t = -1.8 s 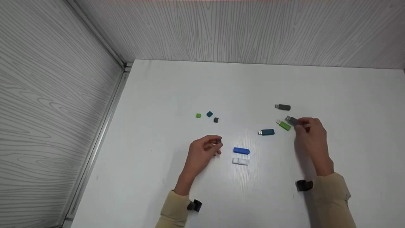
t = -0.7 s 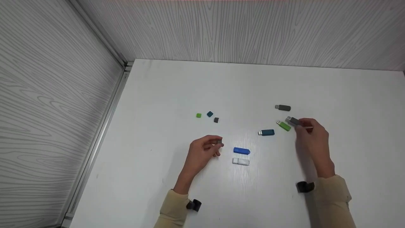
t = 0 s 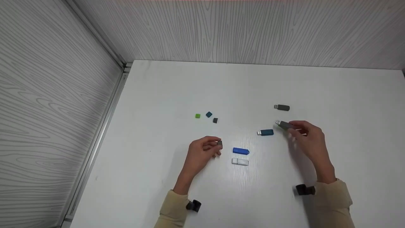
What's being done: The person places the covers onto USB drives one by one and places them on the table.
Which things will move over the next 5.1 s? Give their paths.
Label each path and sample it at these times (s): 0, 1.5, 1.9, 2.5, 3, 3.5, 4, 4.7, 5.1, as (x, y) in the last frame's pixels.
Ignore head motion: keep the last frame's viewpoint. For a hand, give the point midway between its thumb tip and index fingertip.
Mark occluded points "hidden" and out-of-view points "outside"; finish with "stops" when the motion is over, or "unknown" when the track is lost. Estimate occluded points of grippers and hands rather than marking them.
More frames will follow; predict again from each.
gray USB cap: (220, 143) (220, 144) (221, 142) (224, 141) (226, 141) (228, 141) (230, 141) (233, 141) (235, 140)
gray USB drive: (284, 125) (277, 130) (275, 131) (267, 135) (264, 137) (259, 138) (256, 139) (252, 141) (251, 141)
left hand: (219, 141) (219, 142) (220, 139) (222, 139) (224, 139) (225, 138) (228, 139) (231, 138) (233, 138)
right hand: (287, 123) (280, 128) (278, 131) (272, 134) (268, 136) (262, 138) (259, 138) (255, 139) (253, 140)

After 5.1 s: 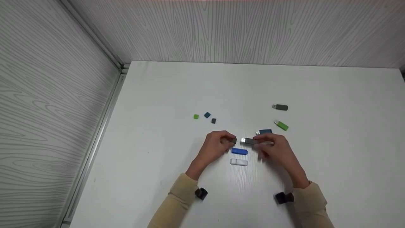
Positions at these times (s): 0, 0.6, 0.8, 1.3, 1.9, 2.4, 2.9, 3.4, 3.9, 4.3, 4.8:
gray USB drive: (249, 141) (246, 142) (245, 142) (246, 143) (246, 142) (246, 141) (246, 142) (245, 142) (243, 142) stops
right hand: (252, 140) (249, 141) (249, 141) (248, 142) (249, 141) (249, 141) (248, 141) (247, 141) (246, 140) stops

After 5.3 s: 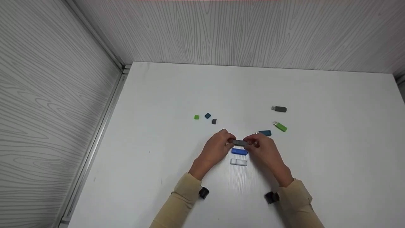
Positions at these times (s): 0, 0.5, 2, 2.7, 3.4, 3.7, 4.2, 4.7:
left hand: (232, 139) (231, 138) (223, 130) (215, 124) (207, 118) (205, 116) (202, 113) (204, 111)
right hand: (243, 140) (243, 140) (250, 136) (255, 135) (260, 134) (263, 133) (266, 131) (269, 130)

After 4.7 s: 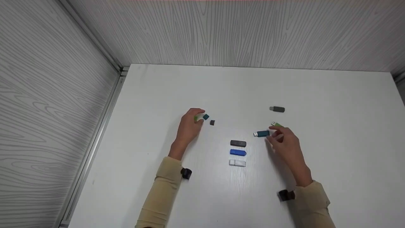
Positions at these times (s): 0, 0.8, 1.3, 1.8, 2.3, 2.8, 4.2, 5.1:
teal USB cap: (206, 117) (206, 117) (206, 117) (206, 116) (207, 117) (207, 117) (210, 117) (216, 123)
left hand: (202, 113) (203, 113) (203, 113) (203, 113) (205, 115) (205, 114) (208, 114) (215, 121)
right hand: (267, 130) (266, 130) (266, 130) (265, 131) (264, 132) (265, 134) (264, 133) (260, 134)

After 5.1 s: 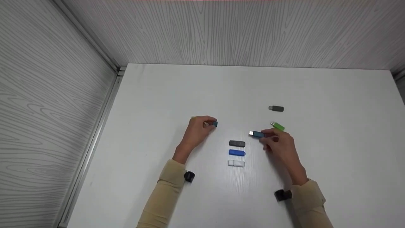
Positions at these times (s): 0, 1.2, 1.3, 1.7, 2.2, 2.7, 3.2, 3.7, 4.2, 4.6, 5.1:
teal USB cap: (215, 124) (226, 131) (226, 131) (228, 132) (231, 133) (232, 133) stops
teal USB drive: (256, 134) (249, 134) (249, 134) (246, 134) (245, 133) (244, 133) (242, 133) stops
left hand: (213, 121) (223, 128) (224, 129) (225, 129) (228, 130) stops
right hand: (259, 133) (252, 134) (252, 134) (250, 132) (248, 132) (246, 131) (246, 131) (243, 131) stops

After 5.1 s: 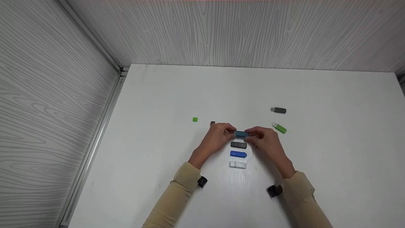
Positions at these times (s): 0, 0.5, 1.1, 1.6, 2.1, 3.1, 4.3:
left hand: (232, 130) (232, 130) (231, 131) (231, 131) (231, 130) (225, 124) (209, 122)
right hand: (243, 132) (243, 132) (243, 133) (243, 133) (243, 133) (252, 129) (266, 128)

